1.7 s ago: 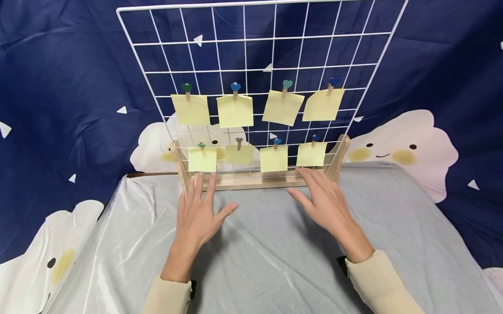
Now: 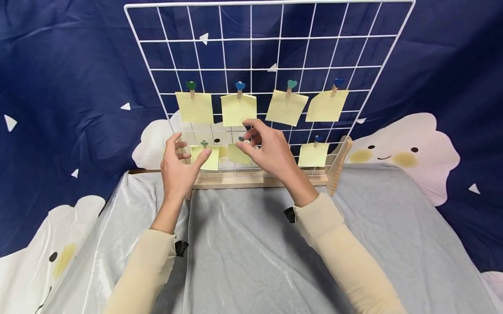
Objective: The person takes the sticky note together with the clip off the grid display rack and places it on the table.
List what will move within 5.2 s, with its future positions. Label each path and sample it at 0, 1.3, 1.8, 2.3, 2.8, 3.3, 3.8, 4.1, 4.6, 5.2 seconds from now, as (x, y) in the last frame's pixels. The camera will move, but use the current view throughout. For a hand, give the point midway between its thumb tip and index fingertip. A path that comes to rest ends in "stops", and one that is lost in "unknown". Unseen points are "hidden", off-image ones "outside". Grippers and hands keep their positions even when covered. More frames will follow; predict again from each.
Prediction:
dark green heart clip: (192, 88) (192, 88) (192, 88) (192, 88) (192, 88) (191, 87) (192, 90) (194, 89) (200, 90) (222, 95)
left hand: (200, 140) (191, 125) (192, 120) (193, 117) (192, 117) (190, 118) (190, 121) (189, 122) (188, 125) (187, 127)
right hand: (245, 134) (214, 101) (205, 89) (197, 86) (195, 89) (196, 89) (200, 85) (202, 83) (207, 84) (232, 91)

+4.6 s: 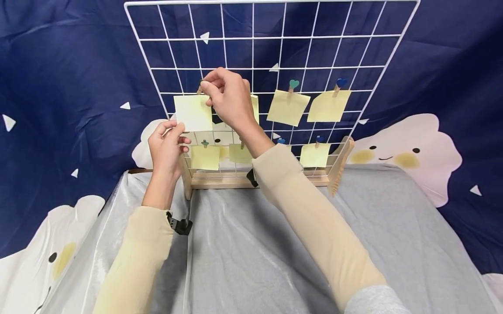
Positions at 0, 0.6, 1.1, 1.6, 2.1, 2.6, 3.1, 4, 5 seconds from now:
yellow sticky note: (193, 113) (193, 116) (190, 120) (188, 127) (183, 140) (180, 151) (177, 163) (169, 178) (166, 188)
dark green heart clip: (200, 89) (223, 95) (240, 101) (257, 111) (278, 125) (294, 141) (311, 155) (336, 173) (354, 188)
left hand: (188, 124) (187, 127) (184, 131) (182, 138) (177, 149) (173, 161) (171, 172) (163, 187) (161, 195)
right hand: (208, 83) (233, 90) (250, 98) (267, 109) (287, 122) (304, 139) (319, 153) (345, 171) (363, 187)

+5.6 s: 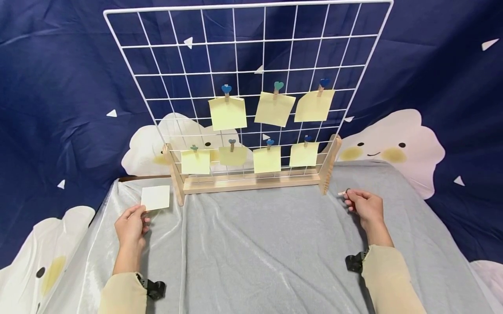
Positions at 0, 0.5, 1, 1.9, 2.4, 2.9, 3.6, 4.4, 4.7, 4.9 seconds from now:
yellow sticky note: (156, 198) (159, 199) (158, 201) (155, 205) (150, 207) stops
left hand: (151, 205) (153, 206) (153, 207) (150, 206) (161, 196) (171, 188) (180, 177) (196, 162) (203, 154) (207, 151)
right hand: (352, 191) (353, 195) (353, 196) (351, 186) (335, 177) (322, 167) (303, 146) (279, 128) (270, 120) (267, 116)

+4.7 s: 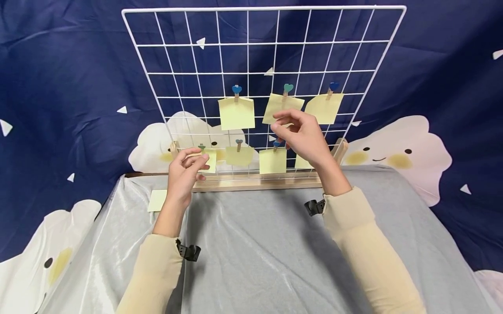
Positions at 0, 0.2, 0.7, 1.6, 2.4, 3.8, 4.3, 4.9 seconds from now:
yellow sticky note: (237, 113) (237, 113) (237, 113) (237, 113) (235, 115) (234, 118) (224, 132) (216, 143)
blue heart clip: (237, 92) (237, 92) (237, 92) (237, 92) (237, 90) (244, 94) (254, 104) (268, 114)
left hand: (210, 153) (215, 150) (220, 140) (229, 129) (232, 124) (228, 127) (219, 140) (210, 151)
right hand: (279, 122) (276, 117) (264, 107) (245, 90) (240, 89) (252, 89) (263, 98) (277, 110)

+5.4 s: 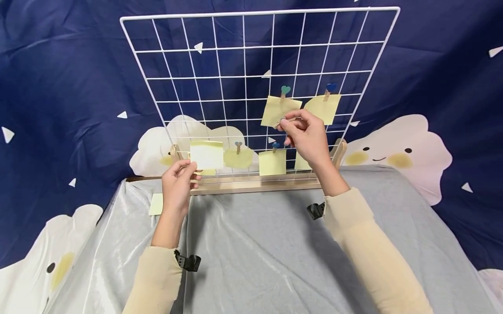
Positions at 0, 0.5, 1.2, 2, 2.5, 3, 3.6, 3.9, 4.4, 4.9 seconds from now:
yellow sticky note: (207, 155) (199, 165) (186, 176) (175, 191) (171, 200) (168, 206) (168, 210) stops
blue heart clip: (281, 125) (294, 135) (319, 153) (334, 171) (341, 182) (343, 189) (342, 196) stops
left hand: (202, 163) (195, 171) (182, 184) (170, 198) (166, 206) (163, 212) (163, 215) (163, 219) (160, 219) (167, 212)
right hand: (287, 121) (302, 132) (327, 151) (342, 170) (349, 180) (353, 188) (352, 194) (351, 194) (353, 194) (352, 186)

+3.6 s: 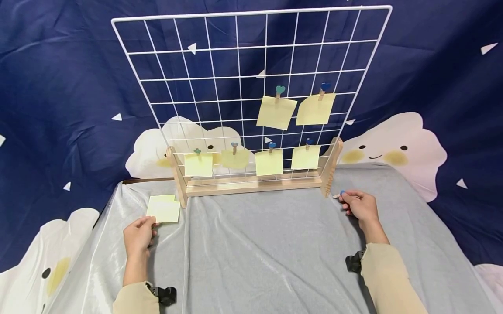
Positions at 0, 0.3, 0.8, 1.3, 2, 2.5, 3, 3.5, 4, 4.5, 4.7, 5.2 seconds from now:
left hand: (160, 217) (160, 221) (157, 222) (164, 214) (185, 202) (197, 191) (216, 175) (231, 157) (247, 149) (257, 141) (261, 139) (265, 131)
right hand: (348, 193) (348, 193) (350, 192) (349, 185) (340, 165) (333, 152) (320, 134) (311, 117) (300, 104) (294, 97) (292, 96) (287, 91)

